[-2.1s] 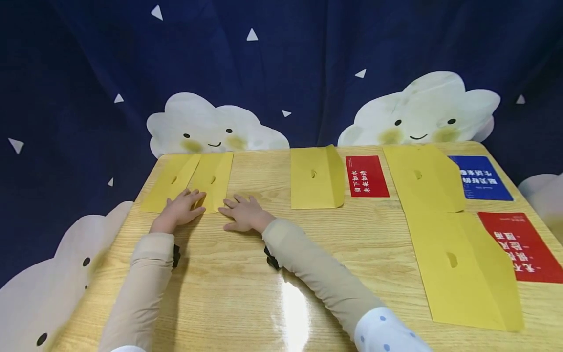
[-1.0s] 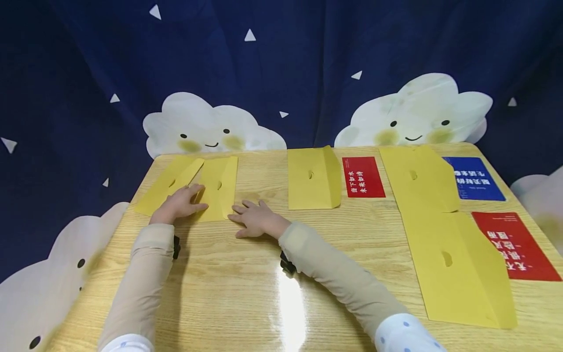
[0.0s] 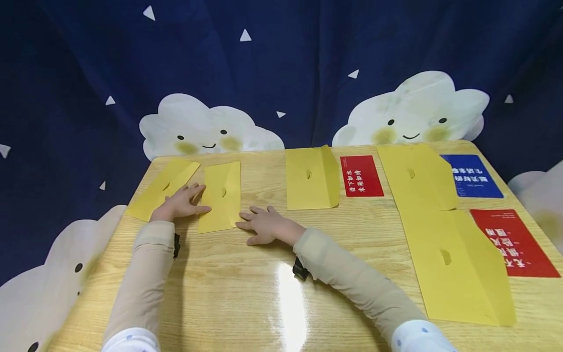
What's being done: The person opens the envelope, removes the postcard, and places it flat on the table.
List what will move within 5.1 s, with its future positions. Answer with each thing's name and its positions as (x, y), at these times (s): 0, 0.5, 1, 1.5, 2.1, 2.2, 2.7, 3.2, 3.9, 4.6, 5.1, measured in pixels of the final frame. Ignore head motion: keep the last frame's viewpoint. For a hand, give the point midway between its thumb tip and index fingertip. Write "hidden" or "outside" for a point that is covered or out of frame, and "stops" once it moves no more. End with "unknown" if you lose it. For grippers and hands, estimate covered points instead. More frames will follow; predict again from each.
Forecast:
yellow envelope: (221, 196) (225, 200) (228, 204) (231, 208) (234, 214) (234, 215) (237, 218) (238, 220) (243, 229) (248, 236) (252, 243)
left hand: (210, 196) (215, 201) (218, 205) (221, 210) (224, 215) (225, 216) unknown

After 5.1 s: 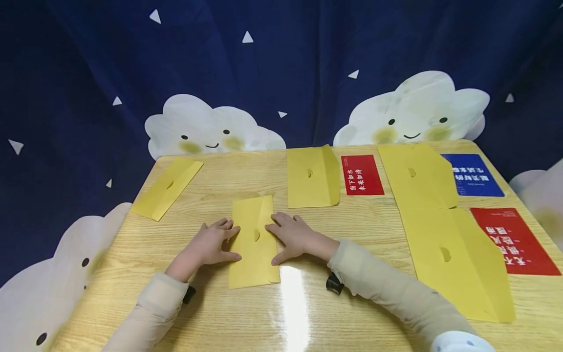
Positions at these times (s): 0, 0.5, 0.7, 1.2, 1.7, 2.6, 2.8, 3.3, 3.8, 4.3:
yellow envelope: (253, 240) (258, 246) (259, 248) (263, 254) (269, 259) (287, 262) (291, 261) (301, 260) (310, 259) (319, 258)
left hand: (242, 242) (247, 241) (248, 244) (252, 251) unknown

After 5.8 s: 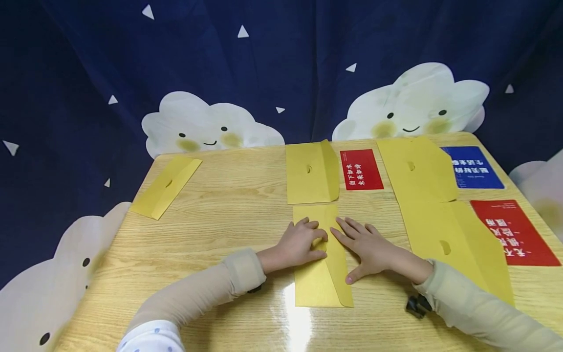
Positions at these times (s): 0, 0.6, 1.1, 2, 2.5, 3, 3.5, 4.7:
left hand: (329, 248) (325, 249) (325, 248) (323, 248) (324, 248) (325, 248) (325, 249) (340, 241)

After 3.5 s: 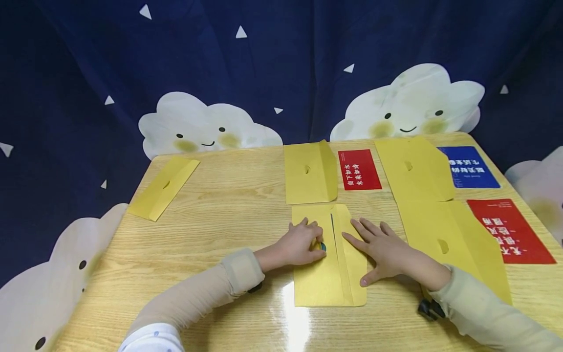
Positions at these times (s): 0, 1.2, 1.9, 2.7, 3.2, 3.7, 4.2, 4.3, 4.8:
dark green postcard: (323, 247) hidden hidden (337, 244) (339, 245) (341, 246) stops
left hand: (324, 249) (339, 241) stops

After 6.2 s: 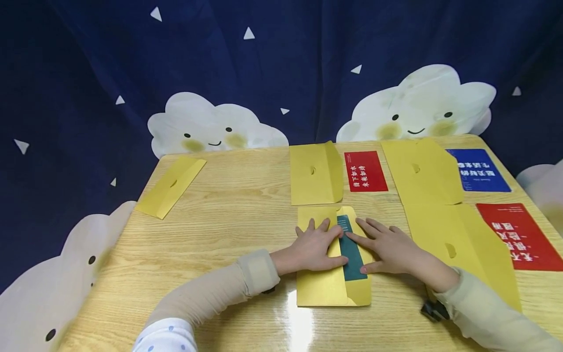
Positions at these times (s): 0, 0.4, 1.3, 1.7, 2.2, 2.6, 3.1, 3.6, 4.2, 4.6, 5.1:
yellow envelope: (327, 256) (327, 257) (327, 256) (327, 256) (326, 256) (324, 255) (318, 254) stops
dark green postcard: (351, 248) (353, 249) (355, 245) (355, 245) (359, 244) (363, 240) (370, 239) (379, 236) (386, 237) stops
left hand: (347, 247) (347, 247) (347, 248) (346, 248) (346, 249) (344, 248) (338, 249) (335, 250) stops
right hand: (354, 253) (357, 254) (359, 241) (356, 239) (365, 236) (374, 233) (382, 231) (391, 229) (400, 229) stops

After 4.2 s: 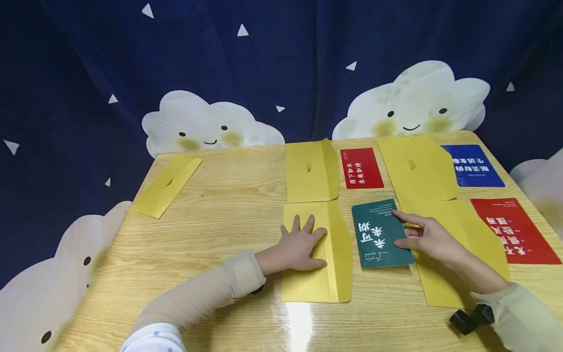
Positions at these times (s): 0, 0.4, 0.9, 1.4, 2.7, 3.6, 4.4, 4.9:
left hand: (329, 246) (329, 246) (328, 246) (316, 225) (239, 209) (176, 199) (161, 192) (166, 200)
right hand: (395, 226) (394, 228) (395, 230) (391, 226) (300, 211) (230, 203) (209, 209) (211, 214)

